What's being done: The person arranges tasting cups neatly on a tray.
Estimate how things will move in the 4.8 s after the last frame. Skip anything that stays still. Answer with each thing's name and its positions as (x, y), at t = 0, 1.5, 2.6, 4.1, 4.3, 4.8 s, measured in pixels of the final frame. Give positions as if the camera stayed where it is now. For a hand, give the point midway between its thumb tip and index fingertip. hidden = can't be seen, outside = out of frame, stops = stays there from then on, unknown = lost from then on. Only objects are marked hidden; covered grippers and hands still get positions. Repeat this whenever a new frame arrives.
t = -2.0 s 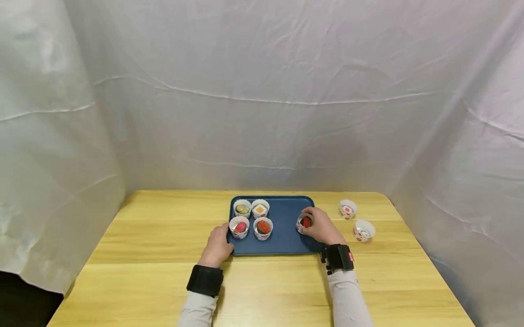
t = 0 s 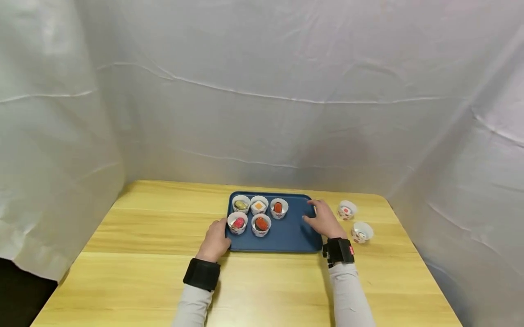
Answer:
paper cup with white sushi roll: (362, 233) hidden hidden (355, 231) (351, 232) (339, 227)
right hand: (303, 209) (347, 221) (350, 223) (349, 231) (345, 230) (331, 225)

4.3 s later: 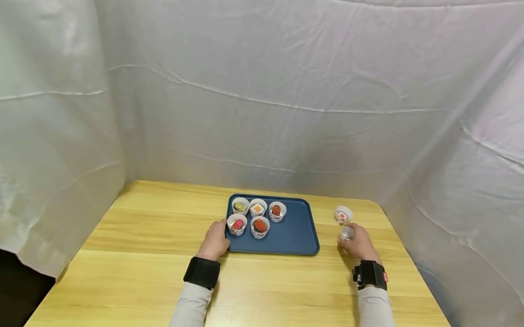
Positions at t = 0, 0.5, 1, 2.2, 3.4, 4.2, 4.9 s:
paper cup with white sushi roll: (346, 234) (335, 229) (312, 230) (286, 232) (279, 228) stops
right hand: (340, 233) (327, 228) (305, 228) (277, 232) (271, 227) (285, 229) (309, 228)

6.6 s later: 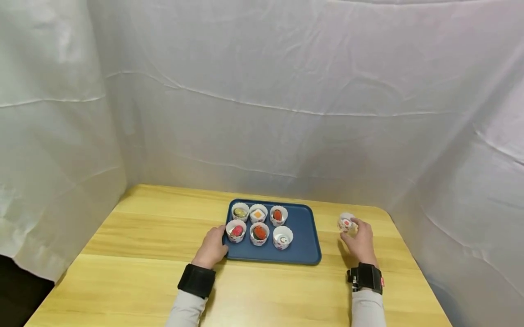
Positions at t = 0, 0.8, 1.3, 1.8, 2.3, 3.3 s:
paper cup with red-centered white sushi roll: (347, 223) (345, 220) (341, 217) (331, 213) (309, 215) (297, 221)
right hand: (344, 227) (342, 216) (336, 214) (324, 210) (303, 212) (290, 220)

